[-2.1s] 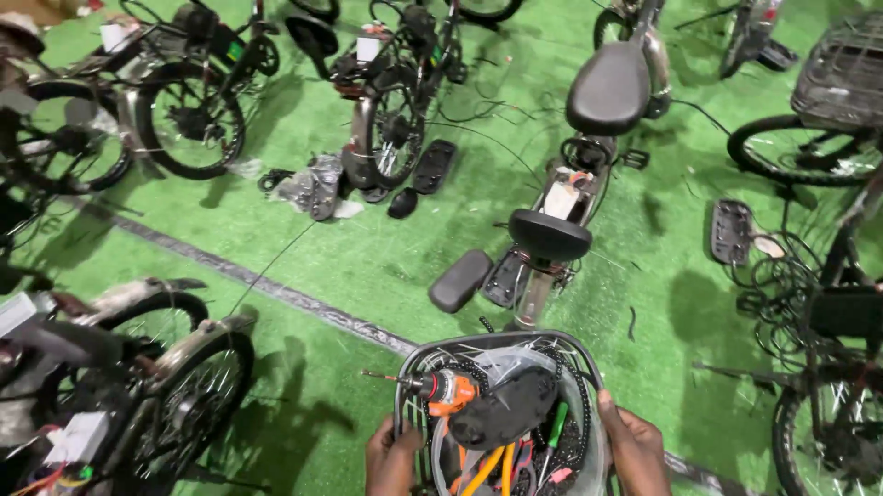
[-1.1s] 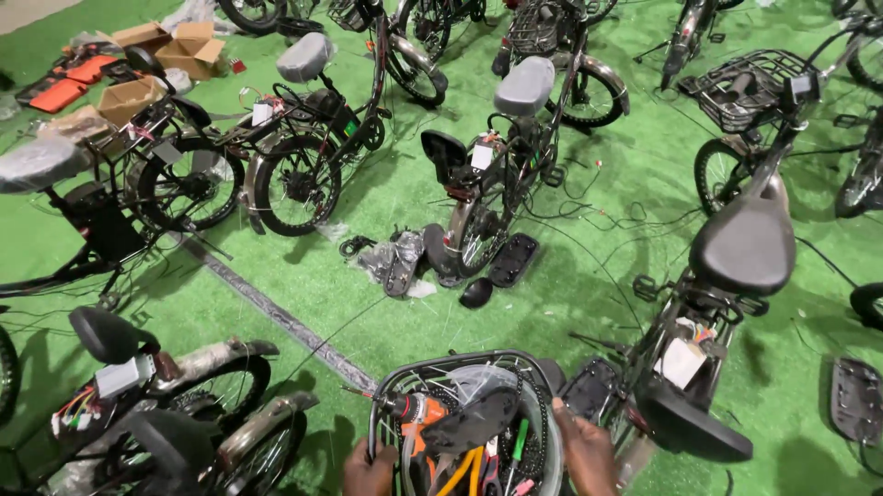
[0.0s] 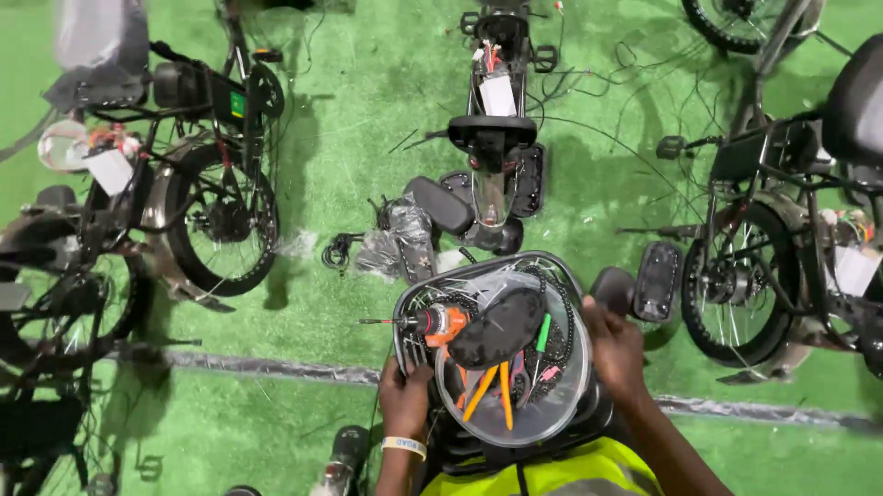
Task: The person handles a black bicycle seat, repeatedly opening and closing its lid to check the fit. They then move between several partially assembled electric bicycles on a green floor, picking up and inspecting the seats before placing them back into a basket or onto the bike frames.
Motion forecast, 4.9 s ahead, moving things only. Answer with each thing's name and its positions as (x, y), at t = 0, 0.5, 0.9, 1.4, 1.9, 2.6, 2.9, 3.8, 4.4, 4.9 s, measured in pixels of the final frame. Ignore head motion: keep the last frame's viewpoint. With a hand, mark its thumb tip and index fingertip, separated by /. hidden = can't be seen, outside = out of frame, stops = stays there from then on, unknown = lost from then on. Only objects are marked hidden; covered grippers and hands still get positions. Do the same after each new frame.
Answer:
black wire basket holding a tub of tools: (497, 358) (489, 328) (485, 321) (502, 301) stops
black oval plastic backrest cover: (509, 236) (509, 236) (509, 236) (509, 236) (513, 235) (544, 254) (503, 190) (493, 141) (495, 141) (488, 138)
left hand: (423, 369)/(412, 376) (435, 318)/(437, 326) (447, 318)/(443, 322) (489, 280)/(479, 272) (505, 252)/(504, 255) (515, 255)/(520, 259) (487, 196)/(474, 177) (466, 143)/(454, 127) (490, 145)/(455, 111) (489, 147)/(455, 116)
right hand: (586, 302)/(571, 327) (527, 301)/(532, 319) (519, 295)/(524, 306) (532, 287)/(543, 287) (539, 250)/(534, 253) (558, 267)/(565, 251) (525, 213)/(544, 188) (514, 151)/(537, 130) (513, 150)/(538, 129) (492, 149)/(505, 125)

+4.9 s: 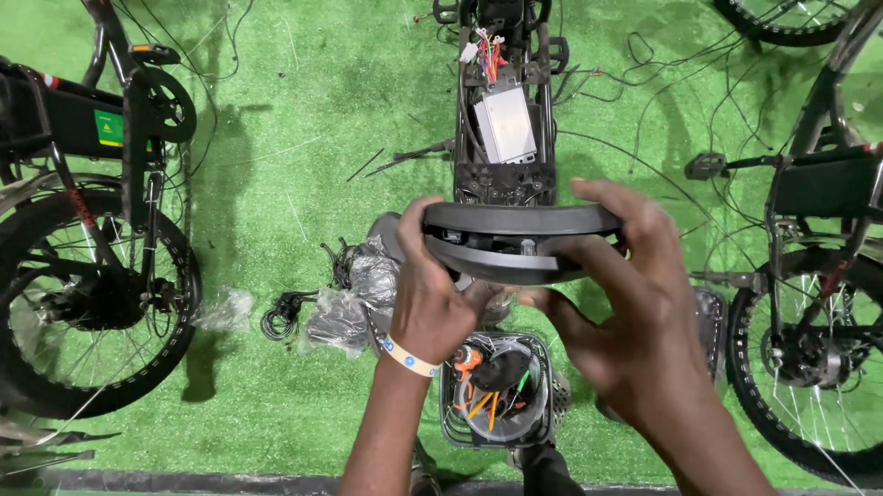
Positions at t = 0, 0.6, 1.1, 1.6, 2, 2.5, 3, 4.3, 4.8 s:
black oval plastic backrest cover: (513, 266) (509, 261) (503, 262) (524, 261) (518, 258) (523, 251) (513, 243) (513, 244) (488, 240)
left hand: (513, 278)/(432, 200) (516, 269)/(434, 198) (501, 263)/(437, 199) (522, 271)/(441, 205) (515, 260)/(438, 203) (385, 202)/(448, 202) (418, 196)/(456, 209) (402, 152)/(453, 191) (455, 243)/(438, 205)
right hand: (526, 296)/(560, 244) (509, 281)/(544, 251) (509, 262)/(537, 248) (672, 219)/(633, 191) (651, 201)/(618, 217) (645, 198)/(606, 222) (590, 157)/(588, 206) (588, 168)/(584, 227) (457, 271)/(498, 203)

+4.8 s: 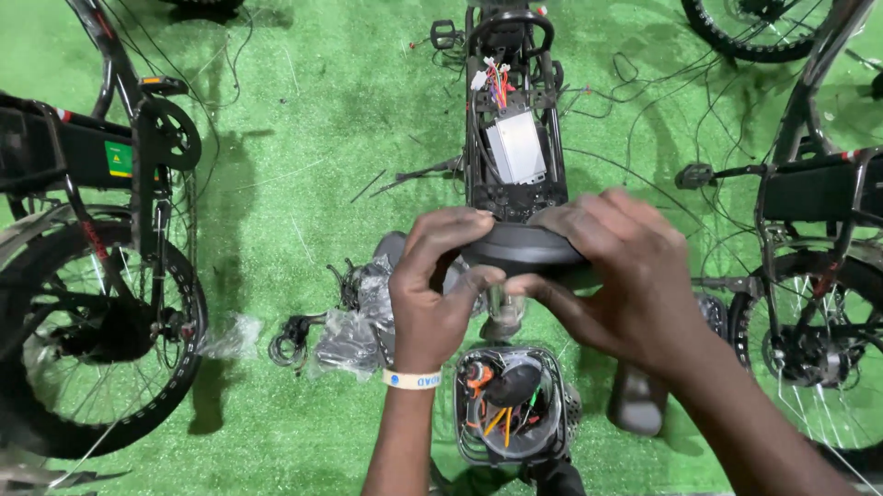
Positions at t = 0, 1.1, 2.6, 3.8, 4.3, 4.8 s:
black wire basket holding a tub of tools: (510, 404) (510, 404) (510, 404) (499, 428) outside outside
black oval plastic backrest cover: (524, 258) (545, 257) (566, 261) hidden (547, 256) (547, 256)
left hand: (503, 263)/(486, 228) (458, 193)/(500, 229) (472, 204)/(495, 226) (446, 428)/(444, 430) outside outside
right hand: (508, 289)/(539, 224) (638, 208)/(613, 235) (684, 210)/(648, 231) (545, 404)/(552, 411) outside outside

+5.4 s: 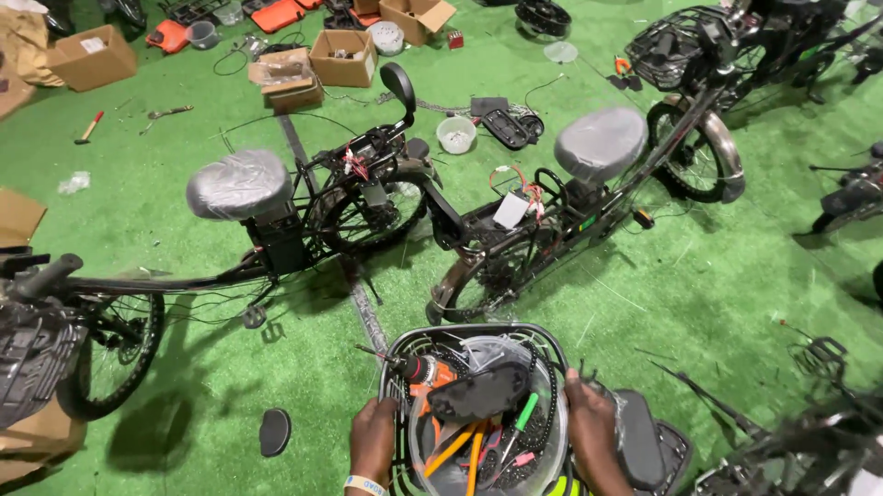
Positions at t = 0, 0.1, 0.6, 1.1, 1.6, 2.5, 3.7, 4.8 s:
black wire basket holding a tub of tools: (477, 417) (454, 372) (381, 263) (314, 227) (289, 241) (322, 289) (424, 380) (395, 351)
left hand: (390, 401)/(392, 417) (374, 365)/(379, 376) (318, 276)/(325, 285) (295, 195)/(292, 201) (296, 196)/(281, 195) (305, 260)/(301, 258) (416, 364)/(417, 355) (378, 336)/(375, 336)
right hand: (573, 372)/(558, 387) (547, 326)/(546, 360) (449, 218)/(438, 240) (382, 242)/(360, 259) (343, 289)/(312, 299) (358, 327)/(334, 332) (449, 398)/(430, 404) (423, 367)/(416, 380)

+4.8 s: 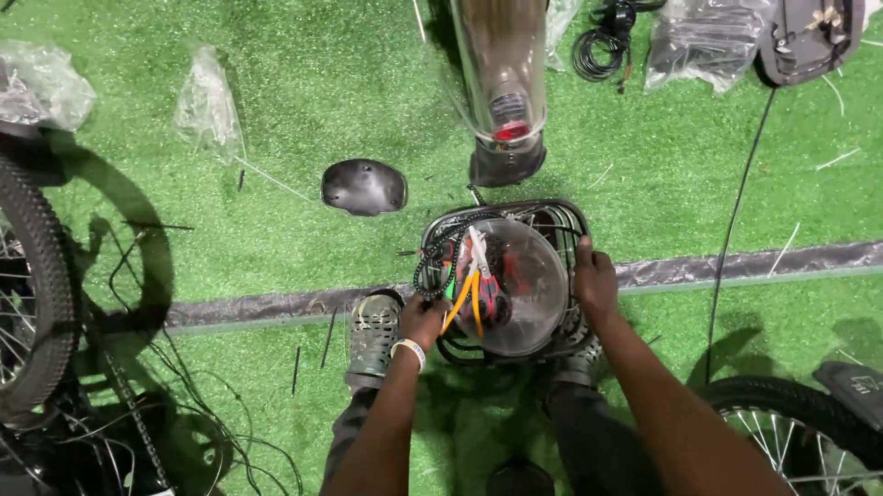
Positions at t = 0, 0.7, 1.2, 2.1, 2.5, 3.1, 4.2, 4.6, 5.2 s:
black wire basket holding a tub of tools: (505, 282) (450, 345) (426, 354) stops
black oval plastic backrest cover: (364, 186) (364, 186) (364, 186) (370, 258) (449, 197) outside outside outside outside
left hand: (449, 300)/(441, 303) (395, 355)/(396, 360) (322, 263)/(329, 265) (315, 298)/(298, 243) unknown
right hand: (579, 239)/(580, 258) (538, 304)/(531, 320) (440, 221)/(456, 220) (248, 318)/(262, 261) (198, 346)/(353, 127) unknown

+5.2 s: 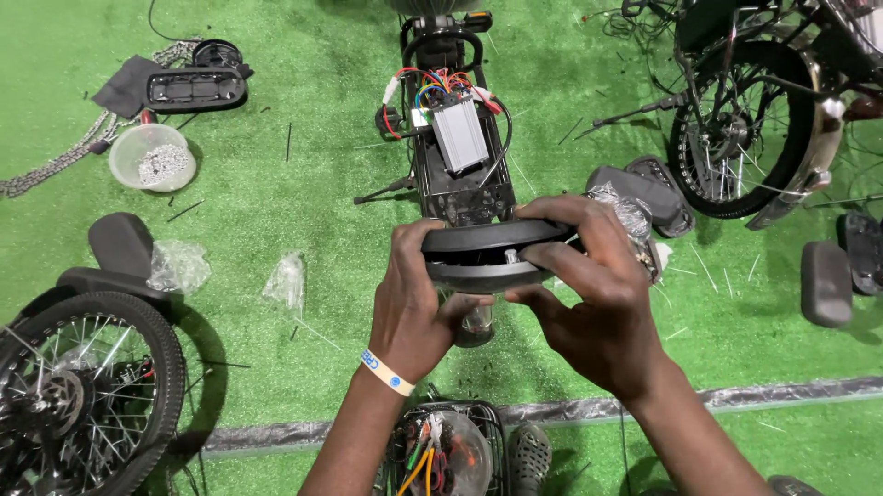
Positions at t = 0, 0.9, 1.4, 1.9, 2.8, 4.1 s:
black oval plastic backrest cover: (494, 274) (501, 264) (507, 263) (508, 259) (508, 239) (505, 239)
left hand: (486, 299)/(436, 228) (490, 292)/(437, 227) (489, 281)/(435, 227) (397, 226)/(447, 237) (446, 168)/(463, 211) (465, 193)/(465, 216)
right hand: (503, 289)/(528, 258) (566, 218)/(581, 212) (616, 216)/(565, 210) (606, 208)/(564, 220) (559, 164)/(552, 219) (544, 190)/(541, 210)

